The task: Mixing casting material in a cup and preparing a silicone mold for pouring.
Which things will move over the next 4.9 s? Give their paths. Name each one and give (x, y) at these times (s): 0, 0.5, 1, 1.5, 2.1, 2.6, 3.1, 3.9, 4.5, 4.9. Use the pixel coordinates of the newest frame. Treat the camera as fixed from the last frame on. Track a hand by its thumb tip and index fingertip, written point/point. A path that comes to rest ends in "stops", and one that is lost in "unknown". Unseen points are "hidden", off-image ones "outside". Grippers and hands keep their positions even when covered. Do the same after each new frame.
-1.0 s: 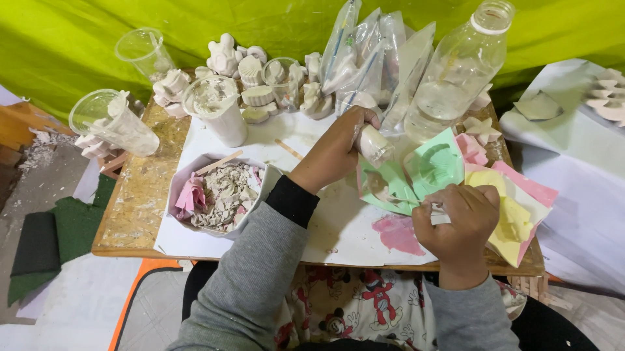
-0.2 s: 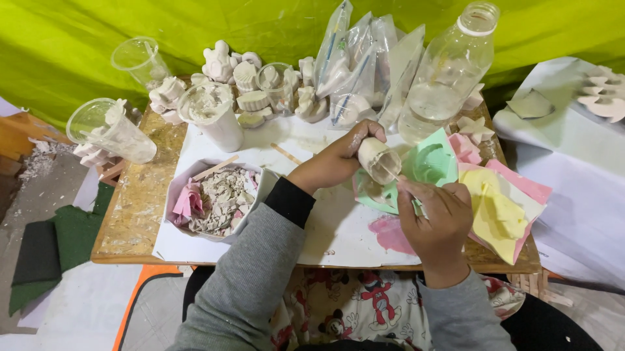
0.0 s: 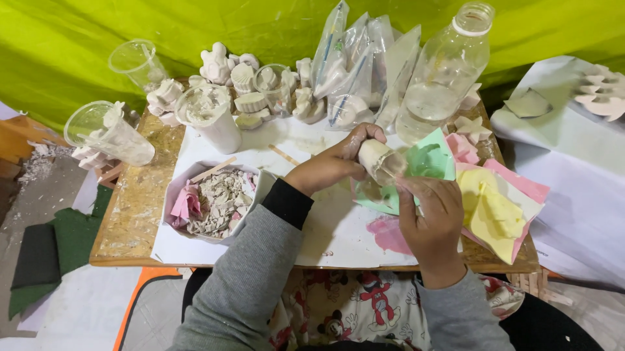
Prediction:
thin wooden stirring stick: (394, 175) (399, 170) (402, 166) (410, 172) (409, 173) (396, 172) (401, 170) (412, 166) (414, 188) (411, 189)
left hand: (362, 178)/(383, 143) (362, 132)/(379, 142) (372, 131)/(386, 139) (378, 135)/(387, 142) (372, 133)/(387, 135) (367, 130)/(379, 137) (365, 132)/(372, 127) (368, 132)/(375, 129) (375, 135)/(381, 128) (368, 130)/(375, 124)
right hand: (400, 182)/(400, 181) (413, 177)/(406, 173) (415, 181)/(407, 172) (418, 178)/(408, 170) (424, 178)/(413, 172) (413, 184)/(402, 176) (413, 184)/(405, 174) (422, 179)/(414, 171) (404, 182)/(407, 180) (407, 185)/(405, 186)

